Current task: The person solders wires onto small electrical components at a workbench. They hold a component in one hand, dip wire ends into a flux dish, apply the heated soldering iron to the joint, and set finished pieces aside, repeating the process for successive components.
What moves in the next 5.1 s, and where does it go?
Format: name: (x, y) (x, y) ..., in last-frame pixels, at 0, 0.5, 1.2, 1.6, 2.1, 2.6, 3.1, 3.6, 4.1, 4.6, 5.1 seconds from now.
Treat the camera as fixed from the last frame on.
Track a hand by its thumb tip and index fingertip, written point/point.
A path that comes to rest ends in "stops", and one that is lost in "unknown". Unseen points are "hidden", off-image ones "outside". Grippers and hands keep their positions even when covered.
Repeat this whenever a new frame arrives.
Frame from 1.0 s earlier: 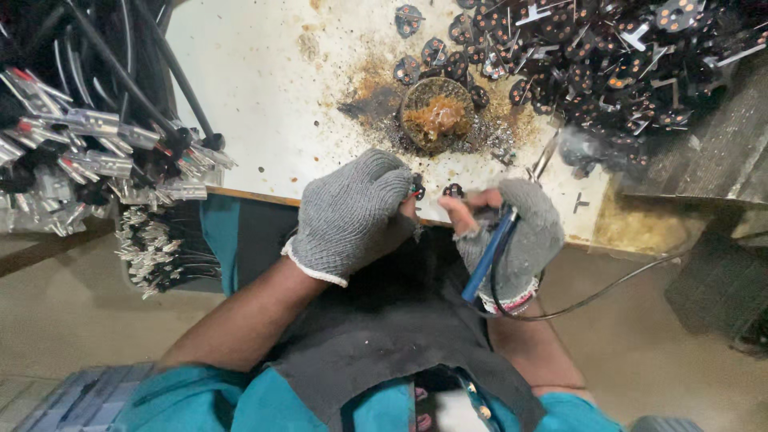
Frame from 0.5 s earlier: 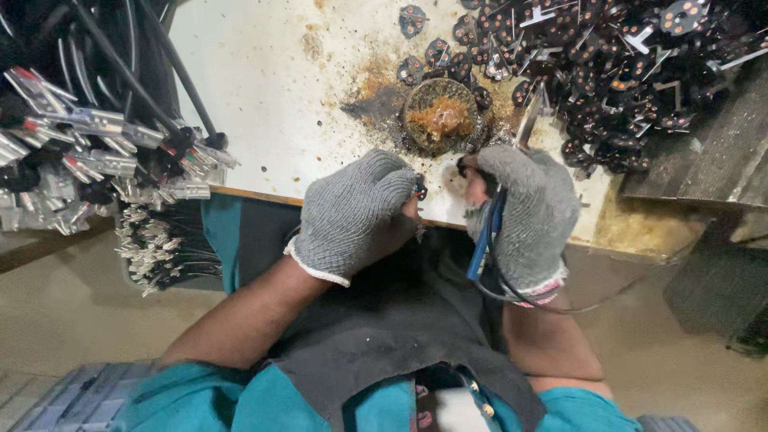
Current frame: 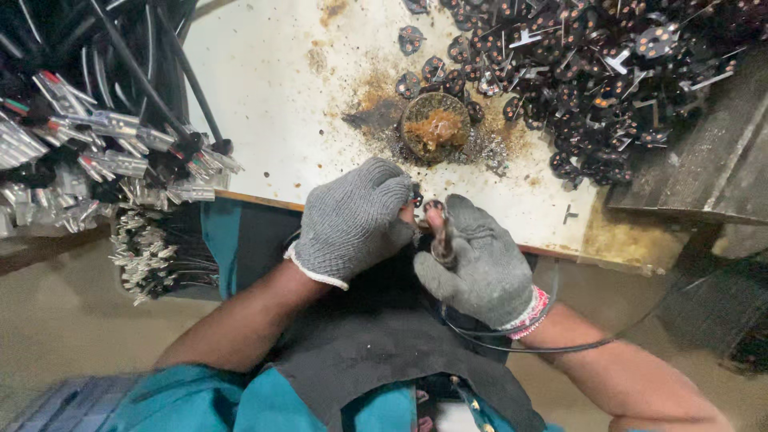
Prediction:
blue-handled soldering iron: (442, 244) (471, 234) (464, 230) (460, 227) (461, 226) (510, 275) (497, 265) (500, 262) (494, 254) (466, 238) (486, 242)
round black component with copper contacts: (432, 208) (443, 188) (437, 191) (422, 197) stops
black cable with red and green wires: hidden hidden hidden hidden outside (390, 271) (394, 253) (394, 252) (397, 251) (374, 156) (388, 226)
right hand: (426, 250)/(428, 226) (435, 198)/(447, 195) (452, 199)/(439, 187) (430, 203)/(437, 199) (416, 208)/(434, 198) (441, 264)/(438, 257) (433, 251)/(430, 240) (433, 251)/(442, 246) (435, 236)/(436, 235) (432, 220)/(437, 204) (433, 247)/(449, 223)

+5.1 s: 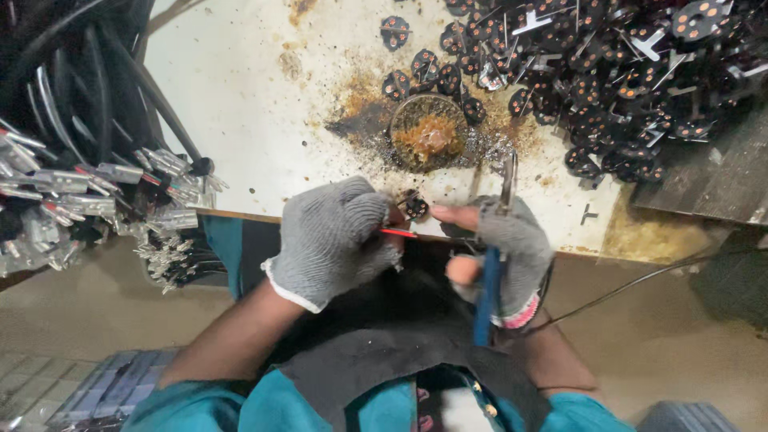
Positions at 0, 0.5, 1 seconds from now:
blue-handled soldering iron: (494, 252) (475, 289) (463, 289)
black cable with red and green wires: (389, 230) (403, 225) (403, 222)
right hand: (435, 260)/(454, 228) (442, 286)/(454, 260) (438, 261)/(449, 263)

